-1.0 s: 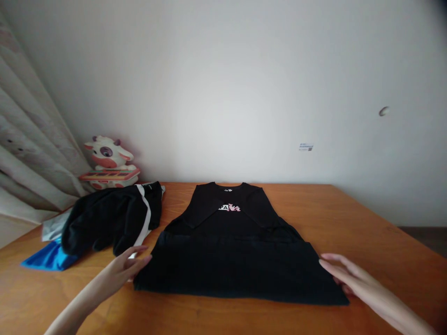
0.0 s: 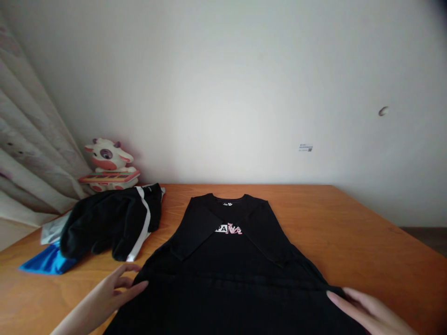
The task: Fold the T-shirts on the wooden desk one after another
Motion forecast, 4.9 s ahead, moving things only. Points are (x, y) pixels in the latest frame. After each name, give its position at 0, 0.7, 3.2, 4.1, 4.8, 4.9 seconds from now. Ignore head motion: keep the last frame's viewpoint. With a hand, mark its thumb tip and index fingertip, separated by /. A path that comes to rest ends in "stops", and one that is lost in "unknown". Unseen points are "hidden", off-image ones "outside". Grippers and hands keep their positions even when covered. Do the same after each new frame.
black T-shirt with pink and white logo: (232, 272) (231, 271) (229, 270) (231, 260) (228, 250) (229, 249)
left hand: (144, 284)/(141, 274) (137, 269)/(141, 260) (166, 252)/(160, 249) unknown

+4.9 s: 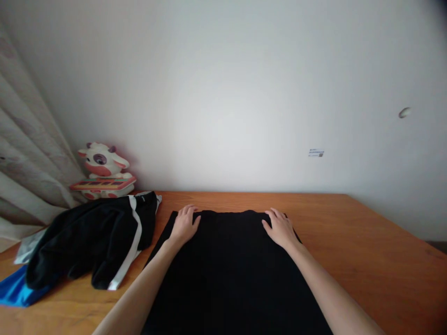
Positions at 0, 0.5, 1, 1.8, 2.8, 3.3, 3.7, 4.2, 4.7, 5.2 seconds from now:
black T-shirt with pink and white logo: (232, 274) (232, 272) (230, 272) (232, 274) (234, 273) (234, 294) (238, 315) (238, 315) (238, 315) (238, 320)
left hand: (198, 217)/(197, 212) (212, 216)/(212, 215) (206, 213)/(204, 214) (211, 210)/(212, 209) (181, 226)/(182, 219) (171, 248)/(173, 237) (207, 297)/(219, 268) (178, 316)/(185, 279) outside/(194, 333) outside
right hand: (265, 220)/(265, 213) (258, 217)/(257, 215) (261, 218)/(264, 217) (258, 209)/(259, 209) (277, 222)/(280, 217) (293, 235)/(290, 233) (232, 278)/(227, 258) (276, 308)/(276, 274) (286, 329)/(280, 296) outside

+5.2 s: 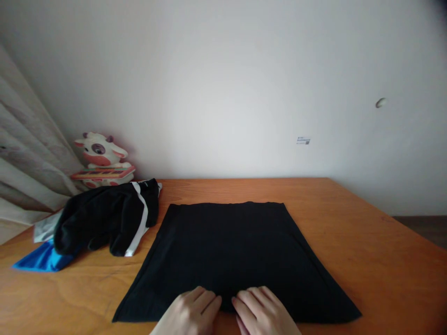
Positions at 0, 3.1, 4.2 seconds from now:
black T-shirt with pink and white logo: (232, 263) (225, 251) (231, 254)
left hand: (216, 310)/(222, 307) (157, 311)/(154, 279) (184, 213)/(183, 206)
right hand: (238, 305)/(232, 304) (174, 215)/(174, 209) (267, 209)/(270, 203)

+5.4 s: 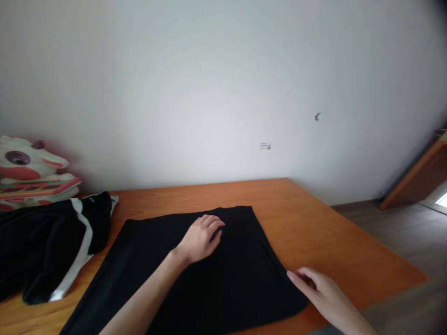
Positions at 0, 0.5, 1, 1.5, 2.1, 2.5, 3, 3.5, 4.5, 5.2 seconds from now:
black T-shirt with pink and white logo: (192, 270) (189, 267) (184, 266) (187, 267) (193, 270) (193, 267) (198, 263) stops
left hand: (219, 233)/(226, 227) (264, 259)/(265, 247) (261, 260)/(260, 235) (225, 219)/(228, 216) (212, 219)/(214, 215) (214, 218)/(217, 219) (168, 237)/(157, 227) (145, 236)/(138, 228) (165, 275)/(172, 269) (156, 294)/(156, 265)
right hand: (289, 273)/(293, 286) (292, 270)/(300, 285) (257, 277)/(254, 253) (239, 234)/(236, 225) (239, 219)/(244, 211) (230, 220)/(230, 212) (214, 226)/(220, 214) (231, 219)/(237, 210) (177, 301)/(165, 261) unknown

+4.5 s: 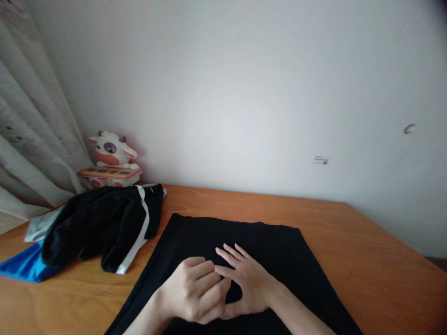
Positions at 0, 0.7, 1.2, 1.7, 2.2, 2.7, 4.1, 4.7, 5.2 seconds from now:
black T-shirt with pink and white logo: (236, 275) (236, 275) (236, 275) (243, 275) (244, 274) (244, 274) (268, 267) (370, 279) (422, 302)
left hand: (222, 289)/(229, 285) (201, 301)/(200, 267) (209, 283)/(219, 262) (175, 280)/(168, 295) (162, 275)/(160, 279) (161, 273)/(164, 277) (183, 251)/(188, 241) (254, 227)/(253, 218) (256, 247)/(259, 247)

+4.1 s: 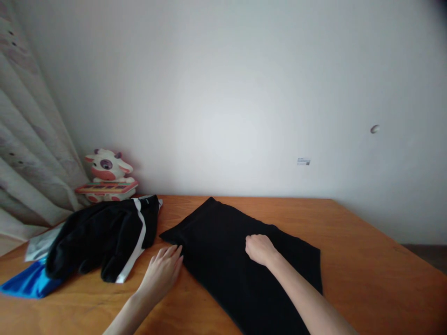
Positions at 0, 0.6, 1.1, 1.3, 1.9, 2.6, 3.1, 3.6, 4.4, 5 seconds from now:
black T-shirt with pink and white logo: (251, 262) (335, 262) (376, 277) (380, 268) (353, 250) (359, 255) (354, 255) (274, 235) stops
left hand: (178, 257)/(183, 248) (245, 229)/(244, 221) (246, 247)/(249, 247) (247, 247)/(250, 249) (246, 247)/(249, 248) (245, 249)/(249, 250) (239, 255)/(246, 256) (215, 259)/(222, 257) (166, 224)/(174, 226) (130, 224)/(128, 221)
right hand: (249, 242)/(248, 246) (319, 243)/(315, 247) (340, 252)/(341, 254) (287, 246)/(290, 232) (286, 229)/(290, 222) (296, 230)/(296, 223) (305, 234)/(315, 230) (263, 239)/(265, 233) (242, 251)/(240, 247) (242, 253)/(240, 251)

